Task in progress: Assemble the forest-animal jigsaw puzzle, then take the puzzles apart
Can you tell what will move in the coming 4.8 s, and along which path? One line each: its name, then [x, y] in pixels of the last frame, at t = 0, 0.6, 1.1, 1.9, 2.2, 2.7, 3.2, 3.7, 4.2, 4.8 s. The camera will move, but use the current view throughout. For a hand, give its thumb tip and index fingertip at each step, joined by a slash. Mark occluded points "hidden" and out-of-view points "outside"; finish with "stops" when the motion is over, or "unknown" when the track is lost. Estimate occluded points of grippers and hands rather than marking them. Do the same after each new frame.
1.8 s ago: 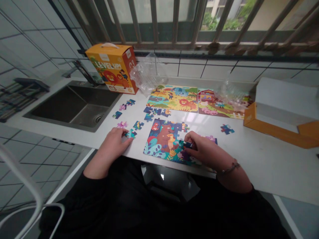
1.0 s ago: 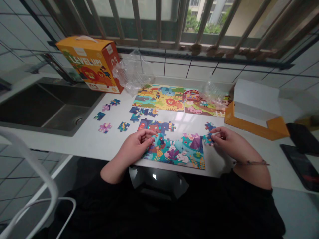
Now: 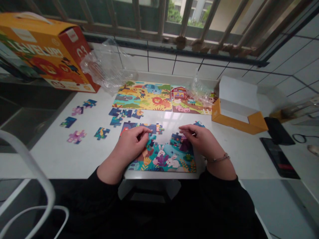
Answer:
teal jigsaw piece: [151, 138] [140, 135] stops
navy and teal jigsaw piece: [176, 139] [176, 139] [169, 135] [166, 135] [166, 135] [177, 127] [177, 130] [175, 129] [172, 129] [186, 130]
left hand: [148, 135]/[151, 134] [137, 133]/[140, 132] stops
right hand: [184, 132]/[179, 131] [178, 144]/[177, 138] [175, 136]/[173, 134] [171, 137]/[170, 135] [170, 137]/[170, 135] [180, 126]/[182, 125] [180, 130]/[182, 131] [178, 131]/[181, 128] [175, 129]/[175, 127] [189, 129]/[191, 129]

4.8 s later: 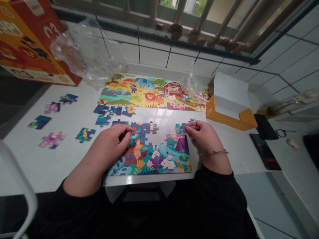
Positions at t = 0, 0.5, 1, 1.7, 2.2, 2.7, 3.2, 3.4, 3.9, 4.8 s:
teal jigsaw piece: [134, 135] [134, 136] [134, 136] [135, 136] [135, 136] [135, 136] [135, 136] [135, 137] [135, 137] [131, 142]
navy and teal jigsaw piece: [181, 128] [183, 125] [179, 128] [174, 131] [171, 128] [171, 126] [172, 129] [172, 129] [182, 120] [208, 131]
left hand: [130, 134]/[133, 134] [131, 134]/[134, 133] [130, 134]/[133, 134] [131, 134]/[134, 134] [131, 135]/[134, 134] [131, 135]/[134, 134] [131, 135]/[134, 134] [131, 134]/[134, 134] [131, 134]/[134, 134] [64, 133]/[52, 137]
right hand: [184, 127]/[187, 128] [187, 124]/[186, 123] [181, 130]/[180, 124] [178, 132]/[175, 126] [177, 130]/[174, 124] [175, 129]/[175, 125] [174, 132]/[175, 126] [174, 132]/[175, 127] [186, 121]/[185, 119] [213, 128]/[212, 127]

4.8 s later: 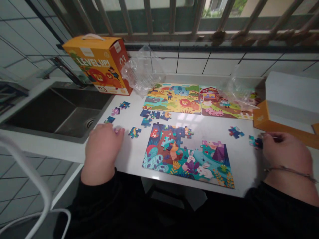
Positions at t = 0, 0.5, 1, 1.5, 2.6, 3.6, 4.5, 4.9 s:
navy and teal jigsaw piece: [256, 141] [255, 141] [261, 140] [261, 140] hidden [198, 133] stops
pink jigsaw piece: [118, 130] [116, 131] [191, 145] [213, 134] [208, 137] stops
left hand: [124, 128]/[116, 130] [121, 132]/[112, 134] [182, 148]/[189, 129] [175, 148]/[176, 139] [176, 146]/[176, 138] [175, 144]/[176, 140] [173, 143]/[174, 137] [172, 143]/[174, 138]
right hand: [264, 138]/[262, 137] [262, 131]/[262, 131] [189, 153]/[186, 149] [213, 131]/[215, 136] [250, 125]/[250, 128] [200, 138]/[195, 133] [213, 133]/[201, 135] [212, 133]/[203, 137]

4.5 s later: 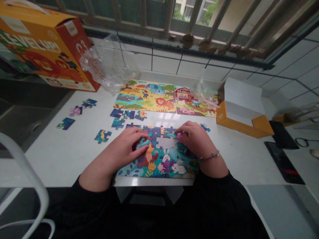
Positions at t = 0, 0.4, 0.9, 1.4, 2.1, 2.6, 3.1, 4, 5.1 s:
teal jigsaw piece: [142, 144] [142, 144] [142, 144] [142, 144] [142, 144] [142, 144] [159, 146] [169, 139] [165, 143]
left hand: [147, 146]/[149, 139] [147, 145]/[149, 140] [147, 146]/[150, 140] [147, 146]/[150, 140] [136, 152]/[140, 138] [141, 151]/[141, 142] [155, 154]/[153, 144] [152, 150]/[152, 142] [157, 159]/[160, 150]
right hand: [186, 132]/[176, 134] [186, 132]/[178, 136] [173, 136]/[170, 132] [173, 134]/[170, 131] [187, 126]/[183, 127] [191, 125]/[187, 124] [178, 131]/[174, 129] [175, 146]/[174, 141] [175, 146]/[164, 148]

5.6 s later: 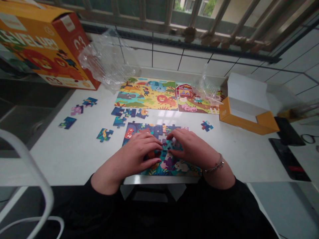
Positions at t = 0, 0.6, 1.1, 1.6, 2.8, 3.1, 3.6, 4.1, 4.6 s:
teal jigsaw piece: [168, 144] [171, 141] [171, 141] [172, 139] stops
left hand: [160, 160]/[163, 154] [159, 158]/[160, 156] [159, 158]/[159, 157] [159, 158]/[159, 157] [159, 158]/[159, 157] [159, 158]/[159, 157] [137, 136]/[137, 135] [111, 135]/[101, 139] [112, 137]/[103, 136]
right hand: [172, 151]/[169, 142] [179, 148]/[176, 141] [178, 148]/[174, 144] [178, 148]/[174, 142] [177, 146]/[175, 144] [177, 145]/[174, 144] [177, 144]/[175, 145] [177, 143]/[175, 144] [197, 122]/[197, 125]

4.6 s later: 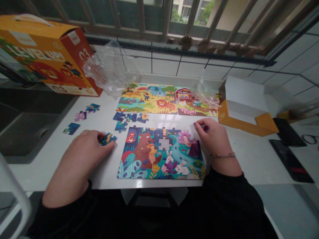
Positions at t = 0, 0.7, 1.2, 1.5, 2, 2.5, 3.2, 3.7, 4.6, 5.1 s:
blue jigsaw piece with yellow figure: [108, 139] [119, 129] [143, 139] [143, 140] [144, 139] [143, 141] stops
dark blue jigsaw piece with red spot: [206, 128] [207, 128] [210, 125] [183, 130] [173, 139] [173, 145] [166, 144] [168, 142] [164, 144] [163, 144]
left hand: [115, 141]/[106, 141] [120, 137]/[114, 130] [144, 144]/[142, 140] stops
right hand: [197, 125]/[196, 128] [203, 132]/[207, 125] [213, 123]/[212, 124] [193, 133]/[190, 132] [176, 144]/[174, 138] [178, 150]/[172, 146] [167, 150]/[163, 142] [176, 142]/[168, 136] [165, 151]/[164, 149] [167, 160]/[162, 152]

